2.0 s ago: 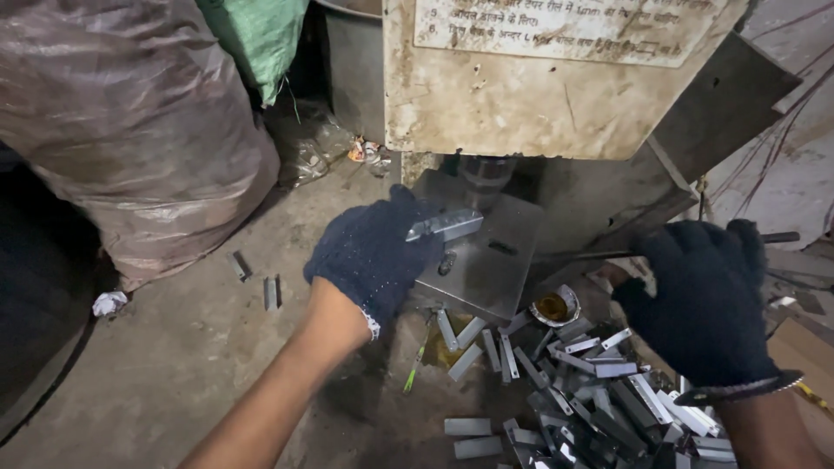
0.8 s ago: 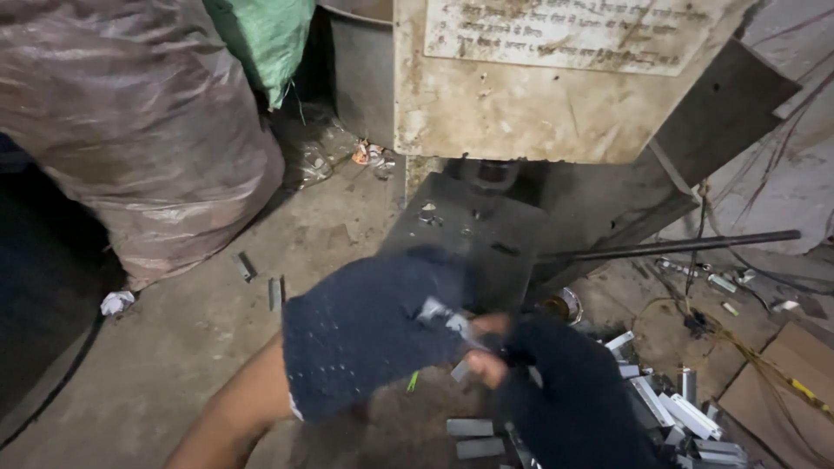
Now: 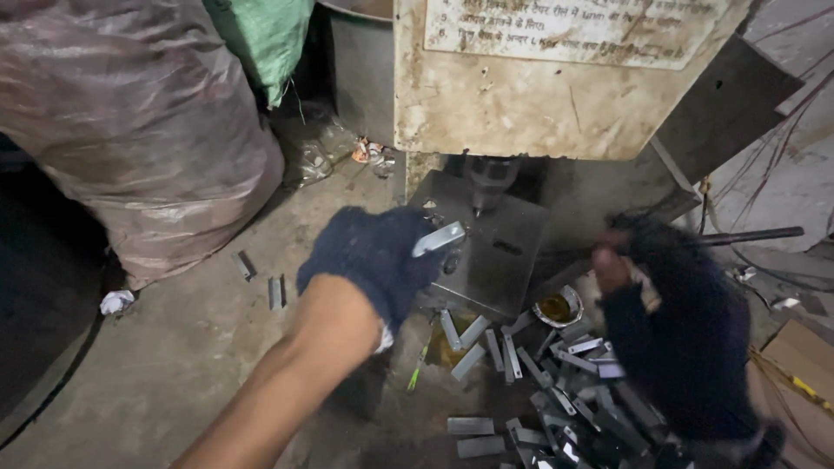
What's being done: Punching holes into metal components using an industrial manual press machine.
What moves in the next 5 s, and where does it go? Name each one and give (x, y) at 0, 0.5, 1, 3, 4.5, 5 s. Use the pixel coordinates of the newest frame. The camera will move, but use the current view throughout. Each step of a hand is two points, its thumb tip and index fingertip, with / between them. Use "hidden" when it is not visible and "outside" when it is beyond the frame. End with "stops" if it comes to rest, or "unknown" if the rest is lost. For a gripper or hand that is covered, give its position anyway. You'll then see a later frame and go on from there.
small metal channel bracket: (439, 240) (455, 228) (450, 231) hidden (449, 233) (452, 223)
long steel press lever: (672, 244) (668, 270) (670, 259) (671, 247) (671, 245) (624, 277)
left hand: (434, 258)/(433, 240) (447, 249)/(439, 234) (450, 249)/(434, 236) (440, 453)/(438, 431) (437, 236)/(429, 204) (436, 225)/(432, 203)
right hand: (585, 269)/(607, 251) (651, 264)/(671, 267) (657, 253)/(680, 260) unknown

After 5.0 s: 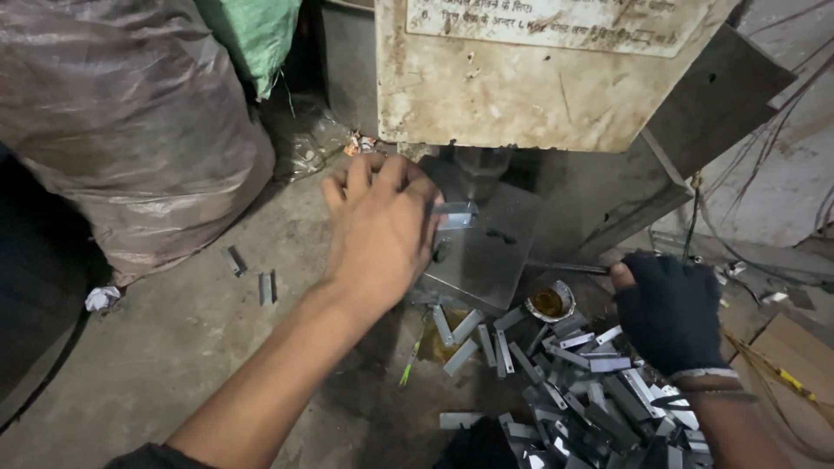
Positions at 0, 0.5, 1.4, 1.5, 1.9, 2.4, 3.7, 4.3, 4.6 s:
small metal channel bracket: (451, 216) (451, 212) (455, 210) (455, 213) (454, 209) (454, 212) (434, 230) (445, 223) (448, 230)
long steel press lever: (623, 272) (606, 277) (588, 290) (588, 291) (585, 289) (602, 284) (656, 243) stops
left hand: (435, 218)/(431, 196) (430, 208)/(437, 189) (432, 204)/(441, 189) (430, 206)/(440, 190) (444, 203)/(440, 191) (428, 209)/(441, 196) (422, 242)/(411, 206) (426, 235)/(425, 224) (414, 237)/(434, 222)
right hand: (613, 269)/(623, 283) (608, 275)/(614, 290) (590, 291)/(592, 306) (589, 291)/(594, 308) (588, 293)/(590, 306) (605, 281)/(601, 299) (630, 265)/(659, 252) (627, 267)/(651, 246) (625, 265)/(651, 251)

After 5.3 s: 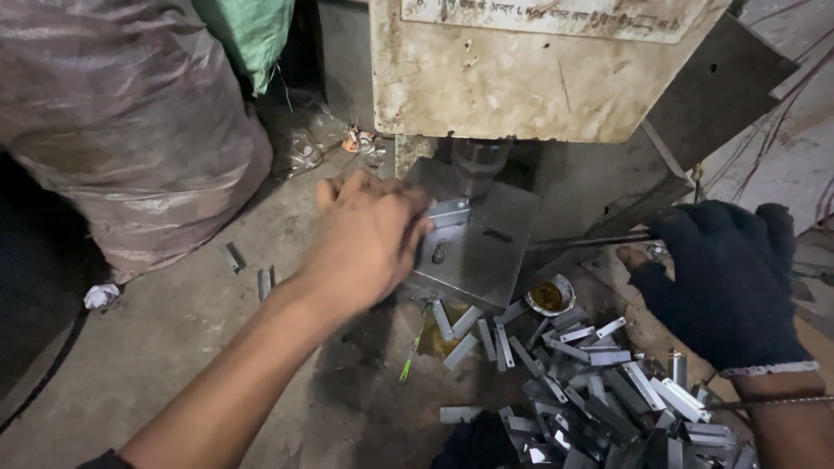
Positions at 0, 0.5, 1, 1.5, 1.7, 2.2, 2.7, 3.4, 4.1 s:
long steel press lever: (658, 236) (648, 249) (624, 267) (622, 264) (622, 266) (620, 267) (619, 267) (589, 286) (585, 287)
left hand: (425, 225)/(423, 216) (427, 221)/(429, 202) (427, 217)/(432, 197) (436, 214)/(438, 193) (435, 214)/(442, 191) (437, 214)/(442, 191) (437, 212)/(442, 190) (433, 203)/(441, 180) (436, 203)/(450, 180)
right hand: (630, 263)/(657, 232) (623, 280)/(644, 241) (602, 302)/(616, 267) (589, 297)/(623, 263) (589, 297)/(624, 262) (586, 298)/(621, 265) (584, 300)/(618, 265) (563, 322)/(587, 283) (558, 325)/(582, 294)

